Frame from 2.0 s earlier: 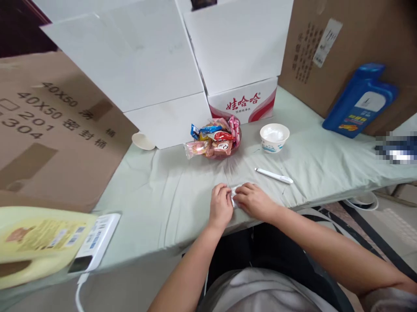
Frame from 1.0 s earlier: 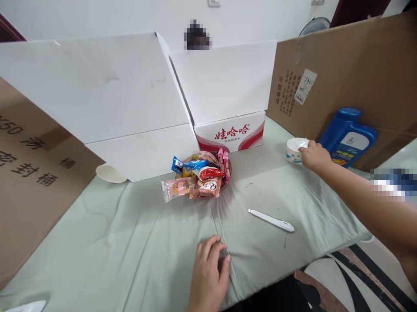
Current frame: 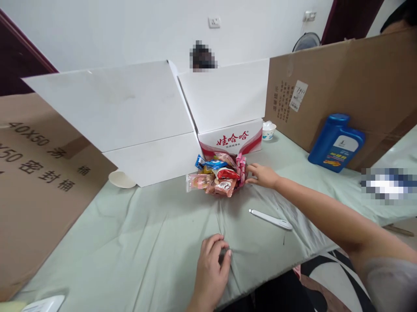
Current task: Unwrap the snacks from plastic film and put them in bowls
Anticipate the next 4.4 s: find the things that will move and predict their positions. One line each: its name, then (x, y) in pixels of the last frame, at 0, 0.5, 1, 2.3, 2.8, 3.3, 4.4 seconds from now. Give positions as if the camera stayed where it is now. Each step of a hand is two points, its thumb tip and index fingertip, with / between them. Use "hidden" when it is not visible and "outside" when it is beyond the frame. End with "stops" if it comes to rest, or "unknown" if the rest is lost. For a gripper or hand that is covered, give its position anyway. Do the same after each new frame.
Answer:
pink bowl heaped with snack packets: (220, 174) (278, 155) (282, 144) (277, 133) (277, 132) (275, 130) hidden
left hand: (226, 249)/(229, 249) (227, 251)/(230, 251) (227, 251)/(229, 250) (227, 251)/(231, 252) (227, 251)/(231, 252) (228, 255)/(232, 252) (109, 181)/(116, 176)
right hand: (245, 182)/(246, 174) (295, 168)/(301, 164) (298, 156)/(305, 152) (275, 145)/(277, 144) (258, 145)/(259, 144) (252, 144)/(254, 142) (143, 232)/(150, 233)

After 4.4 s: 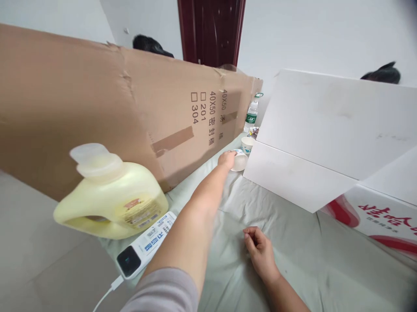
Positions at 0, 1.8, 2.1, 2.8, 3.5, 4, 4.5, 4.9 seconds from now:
white paper bowl with teal print: (238, 161) (210, 226) stops
white paper bowl with teal print: (248, 145) hidden (235, 147) (228, 165) (264, 253) stops
white square bowl: hidden hidden hidden hidden hidden (267, 183) (267, 183) (239, 158)
film-wrapped bundle of colorful snacks: (254, 132) (254, 132) (254, 132) (254, 132) (254, 132) (254, 132) (254, 132) (237, 146)
right hand: (245, 233)/(244, 235) (243, 246)/(238, 244) (243, 247)/(238, 245) (243, 245)/(238, 243) (304, 229)/(289, 230) (296, 280)/(295, 270) (296, 287)/(292, 276) (295, 288)/(289, 283)

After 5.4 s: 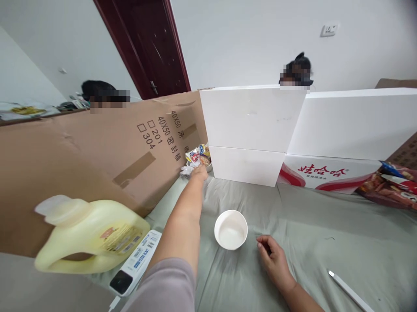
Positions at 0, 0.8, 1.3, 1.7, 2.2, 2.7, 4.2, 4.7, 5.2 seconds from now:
white paper bowl with teal print: (231, 230) (274, 219) (324, 225) (347, 231) stops
white square bowl: (201, 174) (203, 192) (232, 215) (253, 240) (248, 238) (243, 246) (283, 217) stops
film-wrapped bundle of colorful snacks: (198, 164) (199, 180) (233, 201) (251, 224) (251, 224) (232, 218) (226, 232) (220, 226) (220, 226)
dark brown chocolate bars: (180, 180) (173, 195) (173, 195) (173, 195) (173, 195) (173, 195) (173, 195) (186, 192) (251, 195)
clear plastic film sheet: (179, 180) (172, 193) (172, 193) (172, 193) (172, 193) (172, 193) (172, 193) (187, 190) (247, 188)
right hand: (259, 242)/(257, 242) (282, 239)/(282, 235) (324, 242)/(326, 229) (279, 225)/(272, 225) (271, 224)/(262, 221) (254, 213)/(250, 202) (298, 244)/(298, 227) (303, 293)/(299, 281) (304, 300)/(298, 286)

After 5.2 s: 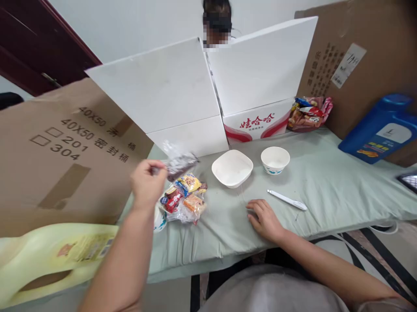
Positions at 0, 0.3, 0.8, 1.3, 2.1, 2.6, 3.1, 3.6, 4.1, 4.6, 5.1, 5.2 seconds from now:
dark brown chocolate bars: (180, 163) (255, 201) (245, 206) (249, 204) (248, 208) (248, 205) (250, 210) (234, 170) stops
clear plastic film sheet: (177, 159) (259, 198) (250, 203) (252, 203) (245, 224) (249, 225) (249, 225) (254, 218) (250, 220) (252, 225) (246, 222) (250, 223)
white utility knife: (287, 200) (287, 200) (265, 205) (297, 202) (302, 205) stops
left hand: (178, 172)/(177, 171) (245, 206)/(253, 206) (247, 207)/(238, 195) (245, 204)/(236, 193) (230, 224)/(230, 223) (240, 209)/(240, 196) (235, 204)/(236, 198) (238, 206)/(240, 201) (242, 218)/(238, 204) (241, 221)/(234, 204) (227, 219)/(229, 218) (232, 227)/(235, 222)
right hand: (251, 214)/(246, 209) (278, 206)/(274, 200) (273, 209)/(265, 202) (304, 205)/(298, 200) (285, 228)/(277, 235) (265, 207)/(258, 188) (258, 214)/(245, 202) (240, 174)/(232, 162) (255, 216)/(254, 192) (254, 221)/(255, 191) (268, 217)/(262, 204) (273, 212)/(266, 202)

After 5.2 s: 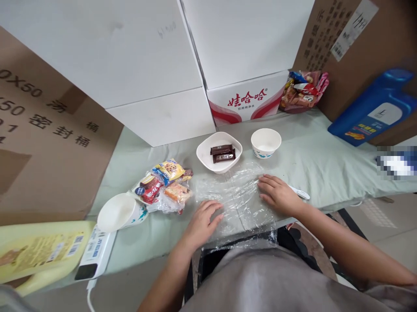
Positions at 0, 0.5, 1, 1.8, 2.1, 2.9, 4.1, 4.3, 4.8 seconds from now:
clear plastic film sheet: (238, 209) (234, 204) (237, 211) (237, 212) (244, 206) (239, 206) (248, 198) (247, 199) (237, 212)
left hand: (220, 214)/(222, 209) (201, 244)/(212, 238) (208, 214)/(207, 207) (207, 212)/(206, 206) (243, 224)/(242, 202) (223, 238)/(224, 227) (227, 204)/(225, 196) (225, 204)/(224, 194) (256, 227)/(261, 221)
right hand: (261, 197)/(255, 187) (268, 231)/(260, 231) (269, 192)/(267, 188) (263, 188)/(263, 180) (269, 185)/(269, 178) (272, 225)/(263, 209) (273, 189)/(272, 189) (273, 191)/(271, 193) (267, 211)/(261, 206)

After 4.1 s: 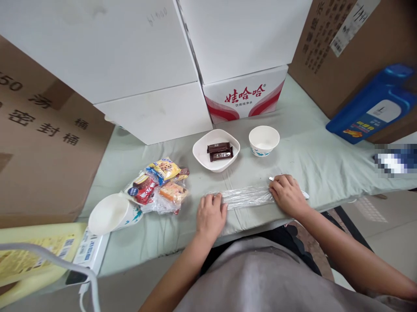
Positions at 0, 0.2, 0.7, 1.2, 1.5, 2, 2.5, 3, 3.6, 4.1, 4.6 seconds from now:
clear plastic film sheet: (246, 197) (245, 198) (235, 212) (231, 211) (228, 211) (233, 211) (244, 212) (241, 202) (238, 199) (233, 196) (261, 144)
left hand: (225, 203)/(222, 195) (223, 203)/(221, 193) (254, 226)/(259, 221) (222, 208)/(222, 211) (216, 203)/(210, 196) (229, 209)/(229, 198) (244, 211)/(250, 202) (231, 200)/(237, 195) (233, 200)/(233, 197) (224, 201)/(230, 192) (230, 200)/(233, 195)
right hand: (271, 188)/(270, 187) (271, 190)/(269, 191) (265, 210)/(259, 206) (248, 223)/(247, 223) (245, 220)/(246, 221) (246, 227)/(238, 216) (248, 232)/(242, 229) (244, 214)/(239, 213) (241, 190)/(241, 187) (240, 194)/(236, 196) (260, 144)/(259, 142)

